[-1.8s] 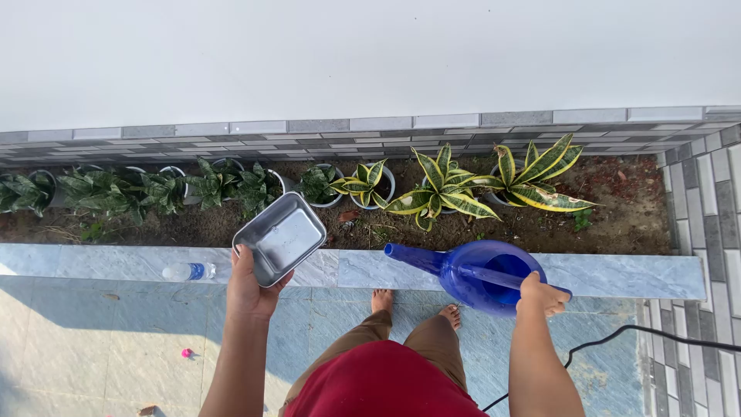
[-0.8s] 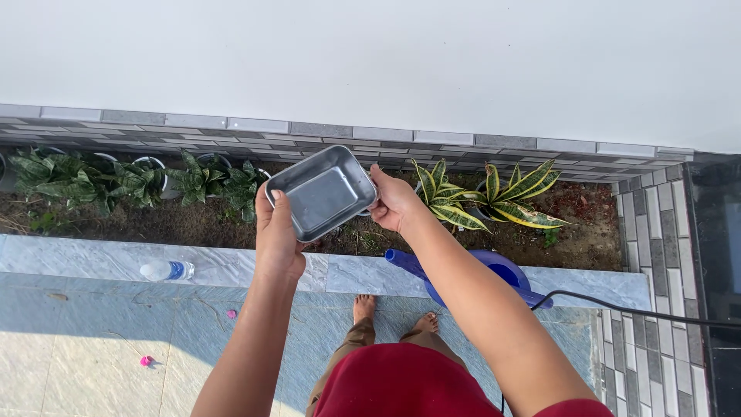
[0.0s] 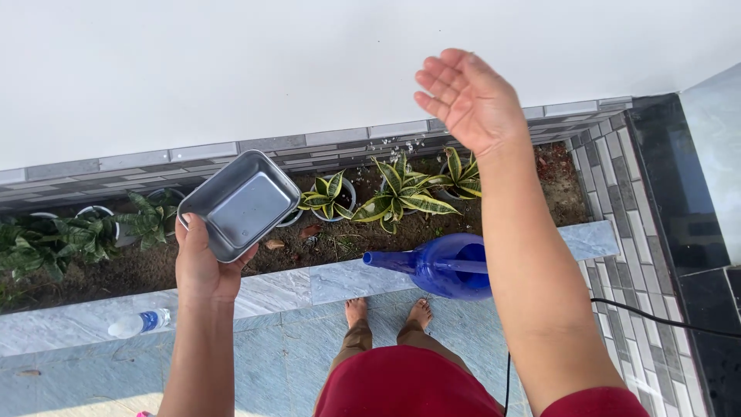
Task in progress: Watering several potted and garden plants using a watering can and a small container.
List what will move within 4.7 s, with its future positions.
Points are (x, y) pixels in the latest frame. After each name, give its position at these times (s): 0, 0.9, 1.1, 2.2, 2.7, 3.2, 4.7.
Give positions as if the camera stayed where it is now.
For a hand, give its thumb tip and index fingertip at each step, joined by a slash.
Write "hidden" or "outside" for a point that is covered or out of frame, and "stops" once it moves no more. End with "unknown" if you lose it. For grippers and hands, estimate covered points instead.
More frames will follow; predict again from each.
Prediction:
rectangular stainless steel container: (240, 206) (332, 193) (328, 189) (380, 187) (352, 191) (375, 196) (303, 122)
left hand: (187, 215)/(195, 201) (288, 190)/(290, 175) (286, 188)/(289, 175) (344, 177)/(337, 164) (310, 189)/(319, 176) (334, 187)/(333, 174) (125, 124)/(156, 133)
right hand: (465, 56)/(444, 60) (406, 144)/(405, 170) (454, 106)/(444, 123) (427, 171)/(424, 186) (608, 43)/(584, 48) (519, 118)/(496, 126) (331, 113)/(318, 117)

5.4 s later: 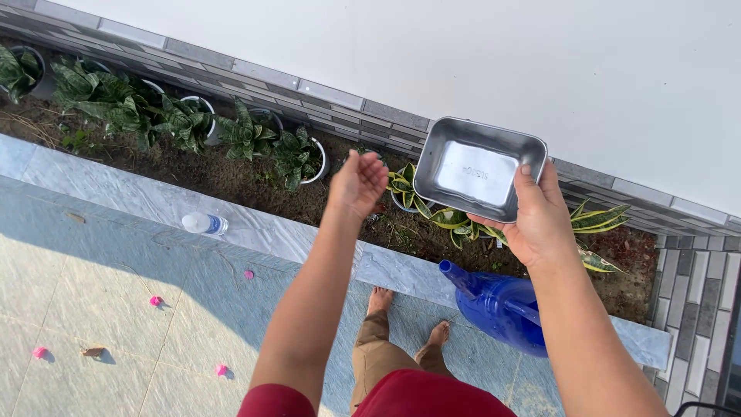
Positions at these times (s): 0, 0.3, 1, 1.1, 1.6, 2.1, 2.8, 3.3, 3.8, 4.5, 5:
rectangular stainless steel container: (479, 169) (493, 163) (601, 210) (602, 214) (568, 206) (603, 230) (491, 210) (477, 184) (496, 187) (497, 187) (522, 202)
left hand: (353, 150)/(374, 158) (372, 150)/(386, 162) (383, 76)/(399, 101) (411, 113)/(427, 133) (456, 171)/(464, 183) (377, 136)/(380, 155) (382, 169)/(398, 180) (318, 140)/(330, 153) (142, 35)/(171, 47) (378, 163)/(384, 176) (203, 58)/(220, 73)
right hand: (523, 163)/(522, 147) (536, 166)/(529, 152) (652, 224)/(643, 210) (654, 228)/(650, 213) (621, 214)/(623, 195) (651, 243)/(648, 226) (532, 209)/(538, 188) (518, 185)/(514, 169) (535, 189)/(537, 172) (537, 189)/(547, 168) (562, 206)/(568, 186)

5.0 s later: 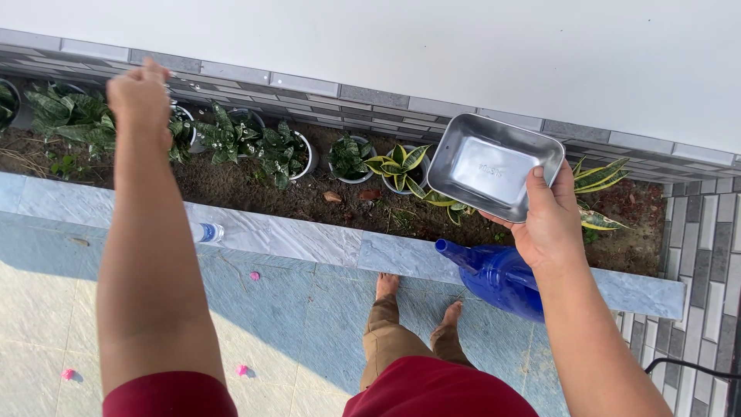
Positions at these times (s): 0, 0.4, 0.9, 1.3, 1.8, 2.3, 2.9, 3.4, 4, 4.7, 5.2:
rectangular stainless steel container: (496, 168) (477, 163) (460, 149) (504, 162) (447, 186) (442, 175) (440, 138) (471, 157) (462, 139) (481, 160) (334, 127)
left hand: (149, 63)/(171, 76) (242, 78)/(266, 93) (366, 146)/(376, 158) (241, 66)/(259, 80) (390, 151)/(415, 149) (429, 186)/(424, 123) (419, 134)/(410, 97) (450, 158)/(440, 117) (443, 143)/(426, 102) (467, 176)/(447, 116) (318, 162)/(279, 120)
right hand: (536, 167)/(542, 145) (515, 161)/(523, 134) (499, 146)/(509, 122) (543, 162)/(551, 142) (496, 184)/(481, 172) (471, 179)/(456, 190) outside/(733, 119) (638, 150)/(622, 161) (656, 128)/(632, 147) (545, 163)/(532, 175) (450, 88)/(435, 111)

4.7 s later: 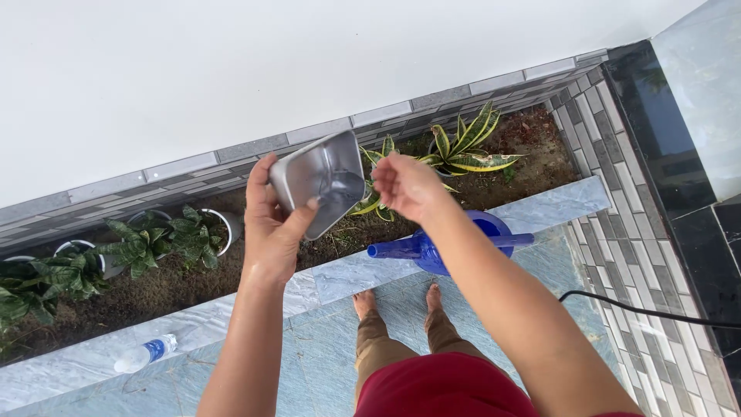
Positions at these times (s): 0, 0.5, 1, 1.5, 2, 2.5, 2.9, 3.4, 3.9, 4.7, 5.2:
rectangular stainless steel container: (318, 183) (144, 228) (166, 269) (276, 213) (262, 240) (315, 262) (323, 274) (352, 274) (384, 284) (383, 292) (375, 291)
blue plastic watering can: (465, 244) (465, 244) (465, 244) (465, 244) (465, 244) (459, 248) (469, 251) (567, 240) (633, 239) (646, 258) (642, 256)
left hand: (310, 203)/(269, 159) (135, 270)/(83, 248) (149, 298)/(109, 282) (289, 252)/(244, 213) (253, 257)/(223, 241) (304, 269)/(283, 257) (313, 281)/(291, 269) (340, 281)/(320, 265) (361, 282)/(355, 265) (356, 292)/(351, 271) (345, 294)/(340, 270)
right hand: (388, 153)/(382, 169) (261, 134)/(257, 161) (343, 52)/(339, 57) (317, 188)/(310, 193) (505, 209)/(509, 210) (488, 244)/(478, 255) (495, 241)/(483, 245) (638, 226)/(614, 230) (695, 209)/(649, 233) (690, 236)/(631, 242) (696, 229)/(633, 234)

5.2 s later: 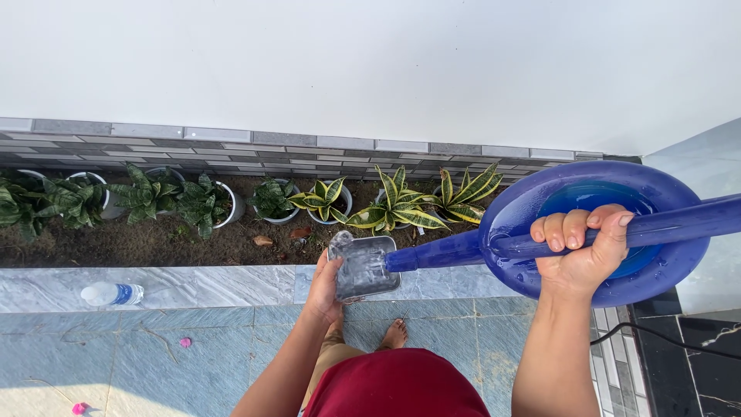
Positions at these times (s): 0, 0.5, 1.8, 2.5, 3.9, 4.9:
rectangular stainless steel container: (365, 268) (329, 219) (291, 175) (285, 187) outside outside
blue plastic watering can: (592, 234) (547, 218) (441, 281) (442, 269) hidden hidden
left hand: (339, 261)/(339, 241) (303, 215)/(307, 204) (267, 171)/(279, 165) (252, 186)/(268, 182) outside outside
right hand: (634, 227)/(590, 233) (651, 197)/(606, 193) (470, 275)/(459, 277) (425, 205)/(427, 205) outside outside

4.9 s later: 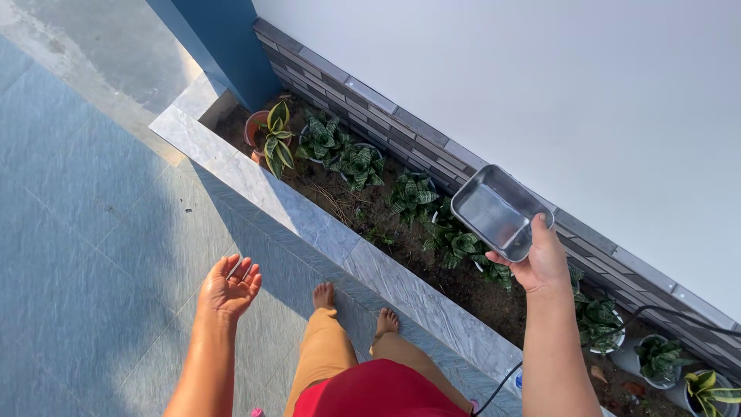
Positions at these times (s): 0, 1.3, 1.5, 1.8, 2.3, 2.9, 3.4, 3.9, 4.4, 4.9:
rectangular stainless steel container: (501, 213) outside outside outside outside outside outside outside outside outside
left hand: (225, 258)/(237, 258) outside outside outside outside outside outside outside (299, 11)/(309, 18) outside
right hand: (542, 212)/(518, 207) outside outside outside outside outside outside outside outside outside

